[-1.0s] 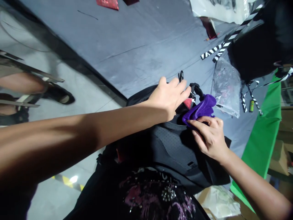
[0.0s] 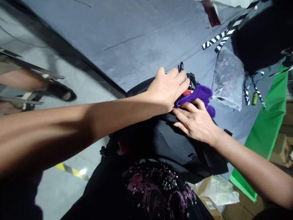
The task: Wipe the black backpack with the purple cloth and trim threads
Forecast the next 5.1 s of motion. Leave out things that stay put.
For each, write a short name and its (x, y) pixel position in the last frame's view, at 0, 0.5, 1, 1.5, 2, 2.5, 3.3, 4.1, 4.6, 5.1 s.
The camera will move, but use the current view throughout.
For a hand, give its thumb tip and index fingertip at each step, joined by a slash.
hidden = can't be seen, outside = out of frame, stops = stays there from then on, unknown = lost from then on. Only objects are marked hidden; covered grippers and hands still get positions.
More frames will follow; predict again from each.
black backpack with red accents: (169, 137) (177, 146) (184, 152) (185, 150) (182, 151) (177, 148) (176, 143) (181, 143) (178, 143) (178, 143)
purple cloth: (198, 98) (198, 97) (196, 97) (195, 97) (196, 98) (195, 100) (192, 96) (191, 92) (190, 95) (192, 93)
left hand: (179, 101)/(190, 78) (166, 109)/(190, 77) (164, 103)/(188, 74) (161, 104)/(187, 75) (162, 101)/(174, 69) (158, 98)/(172, 69) (158, 98)/(171, 71) (160, 97)/(172, 71) stops
right hand: (176, 123)/(178, 115) (174, 121)/(182, 119) (175, 121)/(180, 117) (174, 122)/(180, 118) (175, 122)/(175, 115) (179, 121)/(177, 110) (162, 127)/(165, 113) (166, 123)/(169, 114) (164, 123)/(165, 111) (163, 119)/(167, 110)

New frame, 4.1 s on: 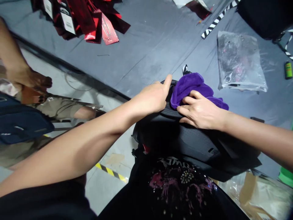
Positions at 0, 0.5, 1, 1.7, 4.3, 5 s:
black backpack with red accents: (192, 137) (190, 138) (189, 138) (189, 141) (195, 136) (203, 167)
purple cloth: (193, 89) (193, 93) (195, 91) (197, 94) (187, 63) (187, 63)
left hand: (165, 101)/(170, 78) (164, 101)/(169, 78) (164, 100)/(169, 79) (164, 100)/(169, 80) (174, 100)/(167, 77) (203, 129)/(191, 124)

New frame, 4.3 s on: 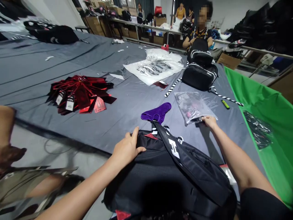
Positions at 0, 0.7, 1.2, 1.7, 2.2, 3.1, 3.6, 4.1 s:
black backpack with red accents: (167, 177) (154, 210) (142, 203) (150, 183) (151, 183) (149, 184) (150, 187) (152, 183)
small black and pink tag: hidden (145, 167) (150, 142) (143, 146) hidden hidden hidden hidden
left hand: (143, 145)/(137, 128) (148, 168)/(144, 165) (125, 168)/(117, 156) (137, 162)/(120, 148) (136, 159)/(119, 148) (136, 161)/(119, 147) (135, 162)/(119, 148) (133, 161)/(119, 148)

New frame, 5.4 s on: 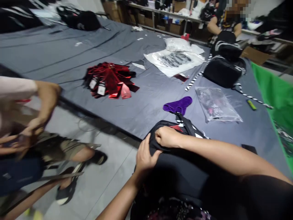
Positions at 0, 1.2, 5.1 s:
black backpack with red accents: (188, 168) (201, 197) hidden
left hand: (162, 148)/(152, 134) (167, 159)/(159, 156) outside
right hand: (160, 139)/(160, 143) (227, 174)/(232, 157) unknown

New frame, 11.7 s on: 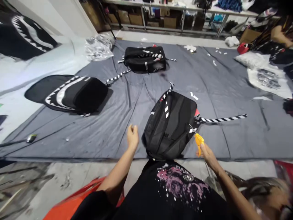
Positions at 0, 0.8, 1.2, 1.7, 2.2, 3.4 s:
yellow air blow gun: (199, 141) (182, 124) (195, 107) (201, 135) (191, 148) (185, 144)
black backpack with shark teeth print: (170, 124) (171, 123) (166, 115) (170, 115) (173, 114) (172, 107)
left hand: (146, 124)/(142, 121) (156, 121)/(160, 126) (164, 121)/(159, 111) (165, 121)/(170, 124) (148, 122)/(152, 123) (156, 115)/(157, 120)
right hand: (200, 142)/(196, 145) (182, 117)/(185, 118) (192, 110)/(196, 112) (203, 133)/(206, 140) (193, 154)/(193, 152) (184, 151)/(186, 150)

